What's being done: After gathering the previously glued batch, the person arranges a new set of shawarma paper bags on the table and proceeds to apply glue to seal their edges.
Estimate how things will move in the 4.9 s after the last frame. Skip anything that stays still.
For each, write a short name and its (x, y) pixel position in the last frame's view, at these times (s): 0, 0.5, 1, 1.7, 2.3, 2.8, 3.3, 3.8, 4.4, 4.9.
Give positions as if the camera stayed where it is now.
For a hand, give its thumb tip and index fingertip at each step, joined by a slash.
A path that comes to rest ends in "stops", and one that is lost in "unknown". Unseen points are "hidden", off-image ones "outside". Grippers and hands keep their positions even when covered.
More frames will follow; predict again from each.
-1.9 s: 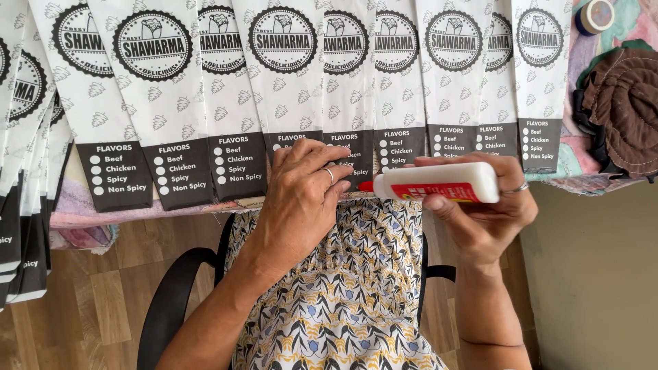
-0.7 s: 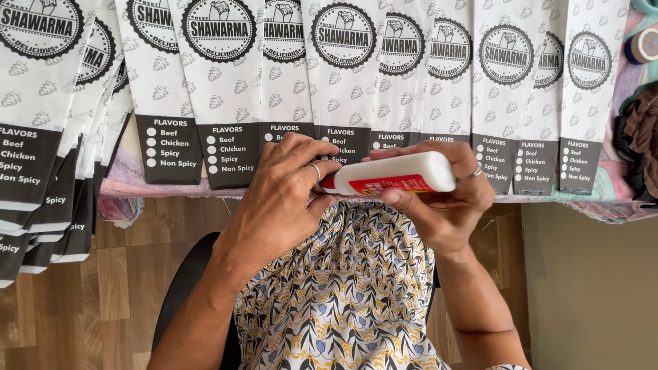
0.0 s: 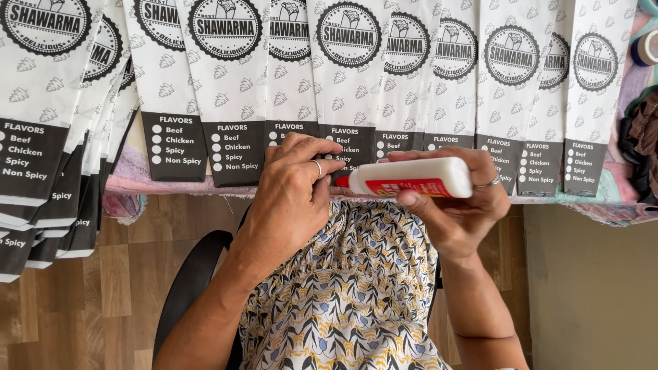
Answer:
white glue bottle with red nozzle: (407, 179) (455, 180) (342, 166) (348, 172) (372, 165) (259, 158) (310, 154) (309, 155) (232, 148) (237, 144)
left hand: (323, 180)/(342, 164) (306, 166)/(322, 151) (284, 195)/(288, 155) (279, 178)/(284, 163) (243, 164)/(236, 148) (232, 194)/(229, 158) (236, 176)/(230, 157) (209, 172)/(231, 152) (172, 179)/(166, 147) (170, 180)/(162, 148)
right hand: (406, 196)/(437, 172) (458, 190)/(494, 175) (334, 184)/(363, 145) (345, 186)/(371, 166) (378, 179)/(423, 166) (261, 173)/(280, 141) (306, 169)/(333, 154) (307, 169)/(328, 141) (221, 165)/(246, 123) (233, 157)/(252, 134)

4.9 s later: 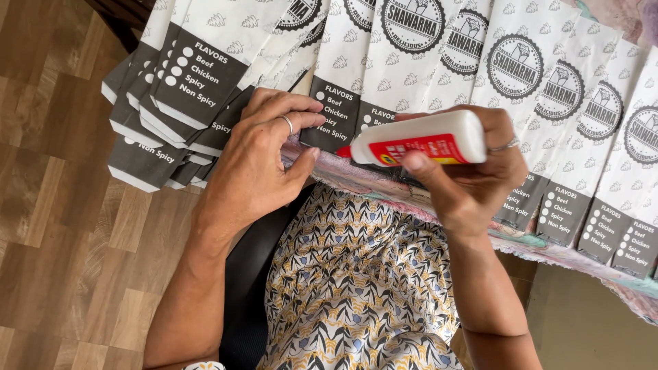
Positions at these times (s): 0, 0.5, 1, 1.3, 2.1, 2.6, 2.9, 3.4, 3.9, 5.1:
white glue bottle with red nozzle: (415, 142) (389, 131) (474, 147) (624, 207) outside stops
left hand: (314, 151)/(323, 120) (298, 145)/(325, 122) (295, 139)/(329, 122) (325, 121)/(355, 109) outside (656, 284)/(657, 283) (649, 272)/(649, 275) (636, 268)/outside (641, 280)/outside (634, 271)/outside
right hand: (410, 153)/(438, 137) (376, 146)/(408, 117) (490, 159)/(515, 132) outside outside outside outside outside outside outside

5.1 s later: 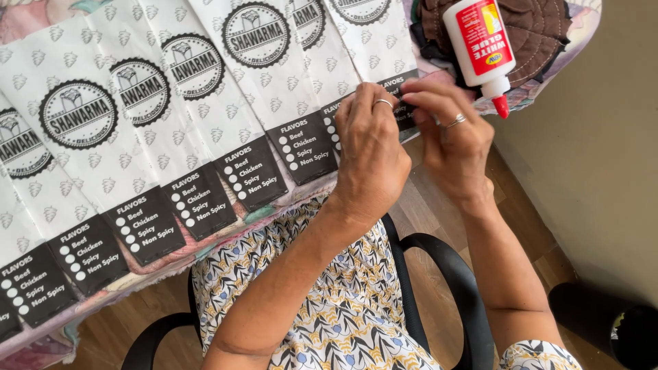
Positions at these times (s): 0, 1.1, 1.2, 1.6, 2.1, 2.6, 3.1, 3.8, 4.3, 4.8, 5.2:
black and white shawarma paper bag: (372, 31) (386, 26) stops
black and white shawarma paper bag: (322, 58) (330, 55) (330, 56) (331, 57) (332, 56) (332, 53) (332, 46) stops
left hand: (381, 135)/(401, 109) (357, 153)/(354, 156) (355, 151)/(354, 153) (353, 153)/(344, 152) (373, 150)/(352, 133) (354, 159)/(351, 140) (314, 185)/(305, 162) (306, 170)/(307, 172) (301, 169)/(291, 165) (327, 167)/(299, 150) (307, 173)/(296, 156)
right hand: (422, 99)/(410, 93) (389, 136)/(386, 142) (383, 133)/(386, 140) (366, 133)/(387, 120) (376, 122)/(386, 122) (391, 117)/(379, 118) (348, 156)/(343, 145) (345, 156)/(344, 160) (316, 154)/(334, 136) (325, 145)/(332, 137) (315, 155)/(328, 138)

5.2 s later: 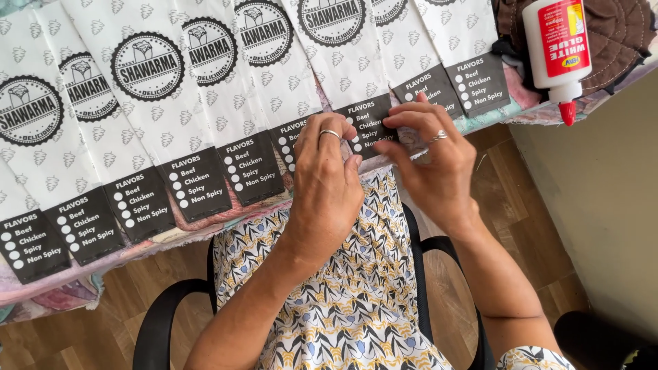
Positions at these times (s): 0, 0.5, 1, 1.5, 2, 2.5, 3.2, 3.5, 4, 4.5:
black and white shawarma paper bag: (344, 50) (366, 33) stops
black and white shawarma paper bag: (277, 71) (277, 71) (284, 72) (282, 73) (281, 74) (281, 72) (293, 52) stops
left hand: (358, 158)/(354, 139) (318, 187)/(313, 172) (313, 190)/(314, 184) (311, 175)/(307, 182) (300, 179)/(294, 177) (301, 176)/(305, 172) (272, 210)/(256, 192) (267, 207)/(255, 195) (258, 193)/(246, 202) (249, 196)/(237, 185)
right hand: (373, 140)/(390, 124) (387, 131)/(376, 111) (338, 173)/(334, 170) (333, 159)/(340, 165) (324, 154)/(325, 146) (337, 148)/(323, 147) (281, 200)/(272, 187) (295, 195)/(285, 192) (281, 180)/(289, 183) (282, 176)/(280, 173)

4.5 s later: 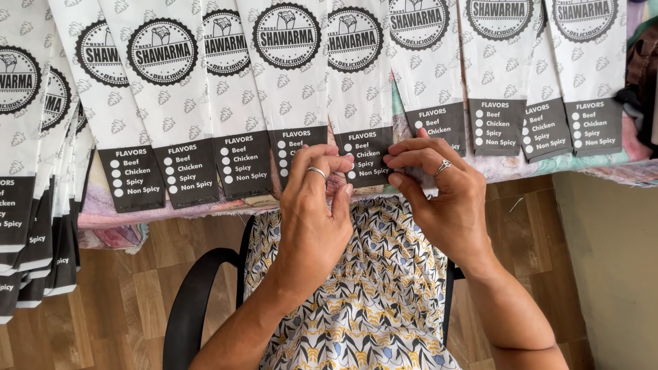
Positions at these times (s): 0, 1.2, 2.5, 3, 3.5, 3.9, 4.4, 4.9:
black and white shawarma paper bag: (358, 78) (365, 62) stops
black and white shawarma paper bag: (291, 75) (291, 75) (303, 83) (304, 84) (306, 83) (324, 67) stops
black and white shawarma paper bag: (232, 82) (232, 82) (232, 82) (232, 82) (232, 82) (238, 82) (248, 89) (245, 91)
left hand: (347, 183)/(344, 170) (294, 200)/(286, 176) (296, 185)/(291, 182) (303, 177)/(289, 169) (290, 186)/(300, 175) (314, 197)/(270, 171) (267, 204)/(254, 194) (251, 201)/(247, 198)
right hand: (389, 171)/(391, 168) (344, 185)/(335, 166) (318, 181)/(330, 168) (330, 182)/(329, 171) (342, 176)/(327, 167) (339, 179)/(326, 157) (288, 208)/(281, 191) (287, 198)/(285, 194)

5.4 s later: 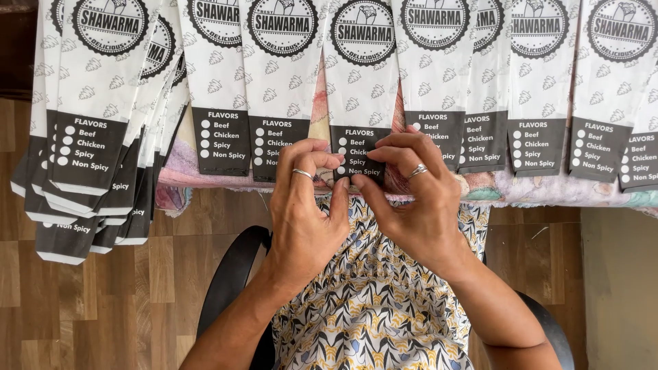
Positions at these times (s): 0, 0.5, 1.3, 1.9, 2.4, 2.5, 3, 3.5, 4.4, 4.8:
black and white shawarma paper bag: (281, 63) (281, 63) (281, 63) (292, 66) (295, 68) (294, 68) (294, 66) (295, 69) (305, 66) (305, 66)
black and white shawarma paper bag: (217, 54) (217, 54) (217, 54) (217, 54) (217, 54) (217, 54) (217, 54) (217, 54) (229, 64) (232, 67)
left hand: (338, 177)/(335, 164) (346, 169)/(332, 158) (304, 192)/(311, 186) (289, 186)/(282, 160) (274, 180)/(274, 181) (275, 178)/(276, 180) (286, 166)/(267, 166) (267, 164)/(264, 160) (227, 186)/(218, 164) (228, 180)/(220, 177)
right hand: (364, 172)/(373, 157) (375, 171)/(371, 159) (382, 169)/(367, 149) (310, 193)/(311, 176) (318, 181)/(318, 179) (314, 177)/(318, 178) (315, 173)/(321, 179) (311, 168)/(305, 156) (265, 187)/(255, 173) (253, 190)/(254, 180)

